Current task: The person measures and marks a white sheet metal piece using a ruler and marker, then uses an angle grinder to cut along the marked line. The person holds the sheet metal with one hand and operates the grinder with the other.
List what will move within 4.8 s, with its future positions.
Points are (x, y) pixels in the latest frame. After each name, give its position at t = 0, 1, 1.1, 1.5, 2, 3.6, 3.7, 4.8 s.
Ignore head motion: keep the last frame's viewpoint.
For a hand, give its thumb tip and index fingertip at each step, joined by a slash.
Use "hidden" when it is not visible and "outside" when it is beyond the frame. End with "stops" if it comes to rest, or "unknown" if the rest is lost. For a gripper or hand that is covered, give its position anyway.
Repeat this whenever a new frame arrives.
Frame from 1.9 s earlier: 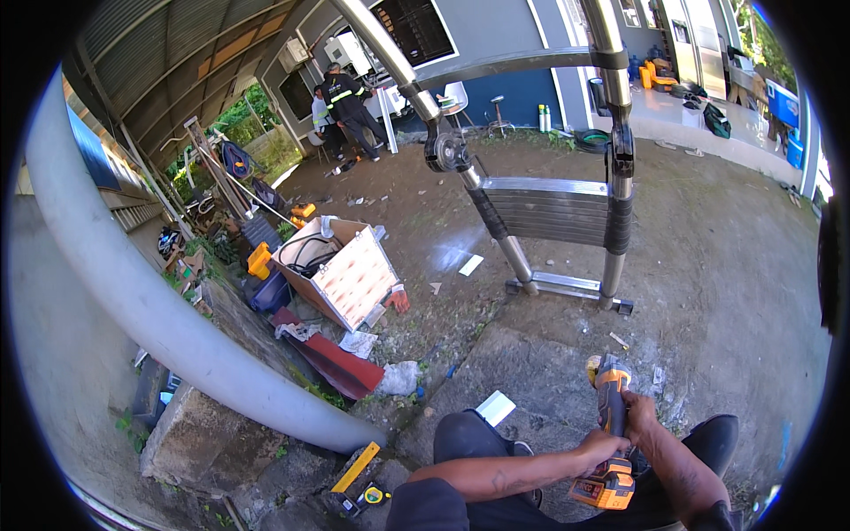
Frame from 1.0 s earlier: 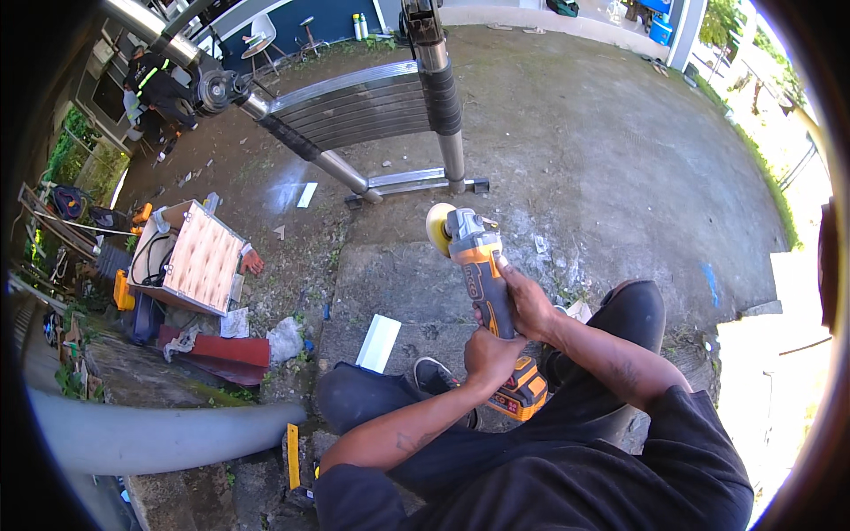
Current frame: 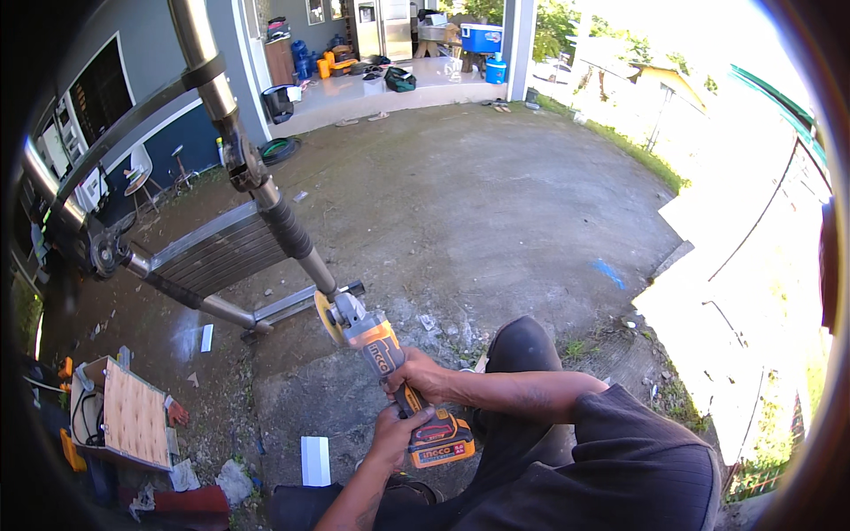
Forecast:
orange and gray cordless angle grinder: (390, 369) (376, 358) (365, 367) (365, 375) (378, 383) (320, 396) (320, 397) (309, 402)
white sheet metal piece: (315, 462) (315, 462) (315, 462) (315, 462) (315, 462) (351, 468) stops
left hand: (430, 410)/(427, 404) (256, 520)/(239, 510) (294, 521)/(276, 517) outside (361, 503)/(342, 487) (349, 456)/(311, 456) (349, 454)/(311, 455) (344, 455)/(308, 449)
right hand: (386, 387)/(381, 372) (386, 376)/(369, 362) (380, 385)/(361, 370) (379, 393)/(361, 383) (390, 404)/(375, 392) (329, 402)/(324, 397) (329, 403)/(323, 399) (319, 410)/(313, 404)

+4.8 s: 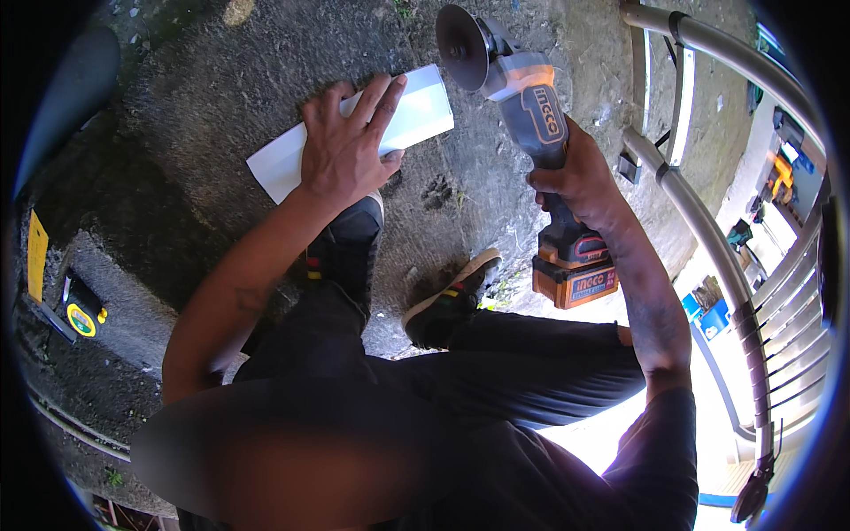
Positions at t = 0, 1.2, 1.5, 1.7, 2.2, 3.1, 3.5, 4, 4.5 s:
orange and gray cordless angle grinder: (546, 141) (539, 136) (538, 135) (537, 134) (535, 133) (534, 133) (531, 132) (529, 130) (527, 126)
right hand: (530, 178)/(532, 135) (525, 169)/(528, 132) (524, 169)/(527, 131) (524, 171)/(527, 130) (521, 170)/(526, 130) (520, 170)/(526, 131) (517, 168)/(524, 130) (510, 167)/(520, 130) (507, 162)/(518, 123)

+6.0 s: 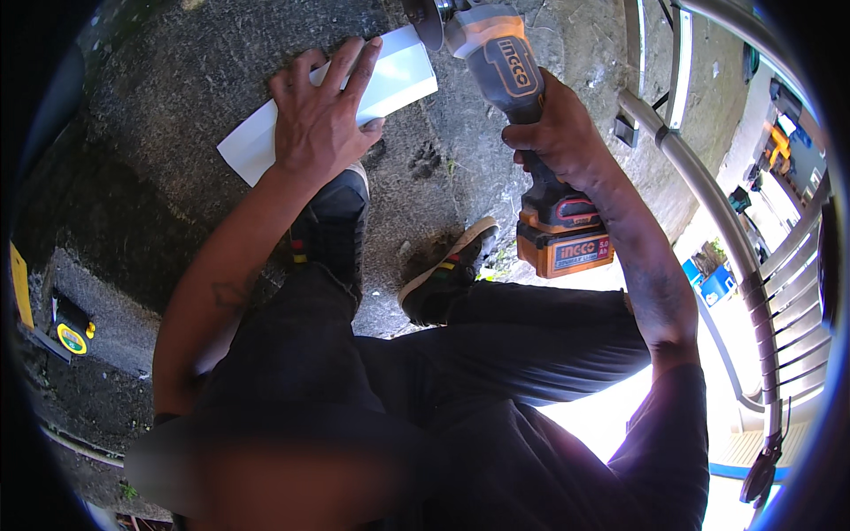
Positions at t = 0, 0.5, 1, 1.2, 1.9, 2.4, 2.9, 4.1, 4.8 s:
orange and gray cordless angle grinder: (519, 96) (519, 98) (518, 106) (518, 105) (519, 112) (521, 118) (520, 123) (520, 130) (521, 135)
right hand: (500, 134)/(512, 95) (500, 135)/(513, 97) (501, 141)/(513, 104) (502, 142)/(514, 102) (503, 149)/(514, 110) (503, 154)/(514, 113) (504, 159)/(515, 120) (504, 166)/(516, 126) (508, 171)/(517, 131)

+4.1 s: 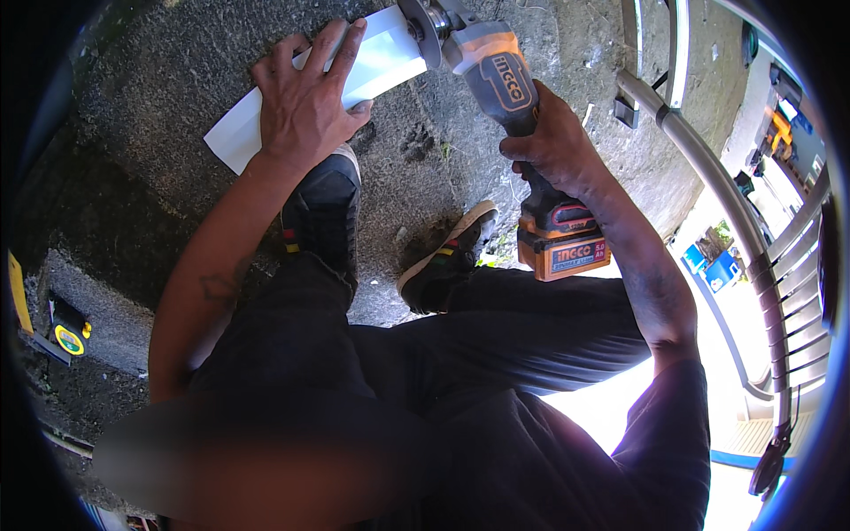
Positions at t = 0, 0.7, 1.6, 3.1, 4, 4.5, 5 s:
orange and gray cordless angle grinder: (514, 108) (515, 113) (515, 116) (517, 126) (527, 163) stops
right hand: (498, 145)/(510, 105) (503, 150)/(511, 110) (501, 153)/(511, 113) (504, 161)/(515, 123) (520, 195)/(525, 155) stops

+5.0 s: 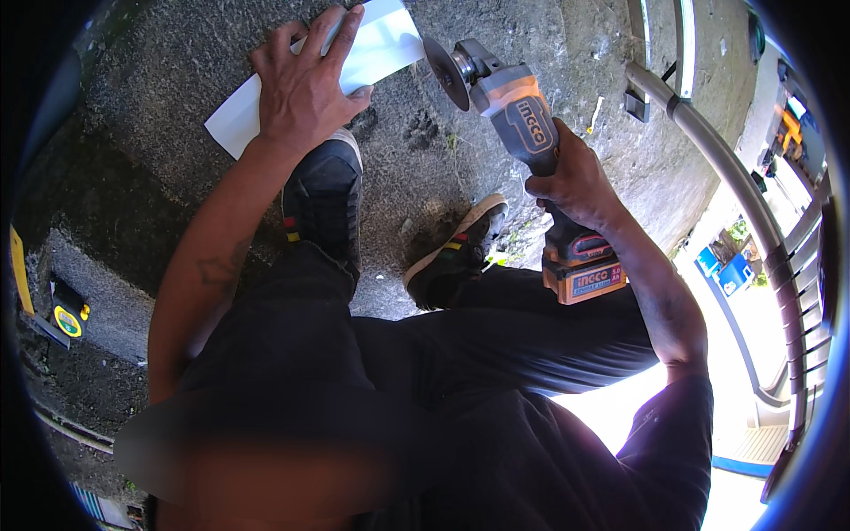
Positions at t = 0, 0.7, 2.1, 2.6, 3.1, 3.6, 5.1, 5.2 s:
orange and gray cordless angle grinder: (535, 146) (557, 130) (533, 124) (531, 122) (528, 110) (540, 90) (566, 250) (573, 244)
white sheet metal piece: (315, 72) (318, 78) (314, 82) (314, 83) (314, 84) (314, 85) (217, 172) (222, 156)
left hand: (352, 82)/(363, 9) (357, 100)/(356, 16) (354, 94)/(349, 17) (354, 94)/(350, 18) (357, 94)/(351, 18) (358, 97)/(349, 18) (289, 205)/(282, 15) (297, 199)/(303, 4)
right hand: (528, 182)/(537, 145) (545, 165)/(553, 120) (523, 159)/(529, 117) (521, 159)/(526, 113) (517, 148)/(522, 102) (521, 119)/(532, 85) (547, 253)/(545, 186) (552, 254)/(550, 188)

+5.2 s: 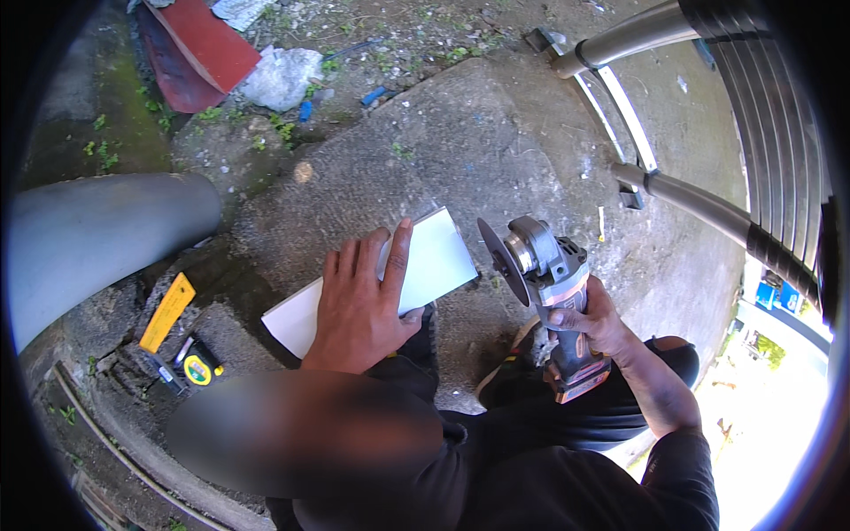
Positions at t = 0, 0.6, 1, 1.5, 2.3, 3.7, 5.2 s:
orange and gray cordless angle grinder: (563, 312) (565, 311) (559, 310) (563, 315) (568, 320) (569, 326) (579, 305)
left hand: (404, 312)/(407, 220) (411, 318)/(424, 219) (411, 317)/(425, 219) (406, 314)/(420, 216) (391, 311)/(402, 207) (385, 313)/(400, 207) (398, 302)/(430, 228)
right hand: (547, 319)/(544, 286) (551, 318)/(546, 289) (542, 319)/(539, 291) (549, 325)/(542, 291) (556, 332)/(550, 291) (556, 342)/(552, 298) (566, 320)/(561, 288)

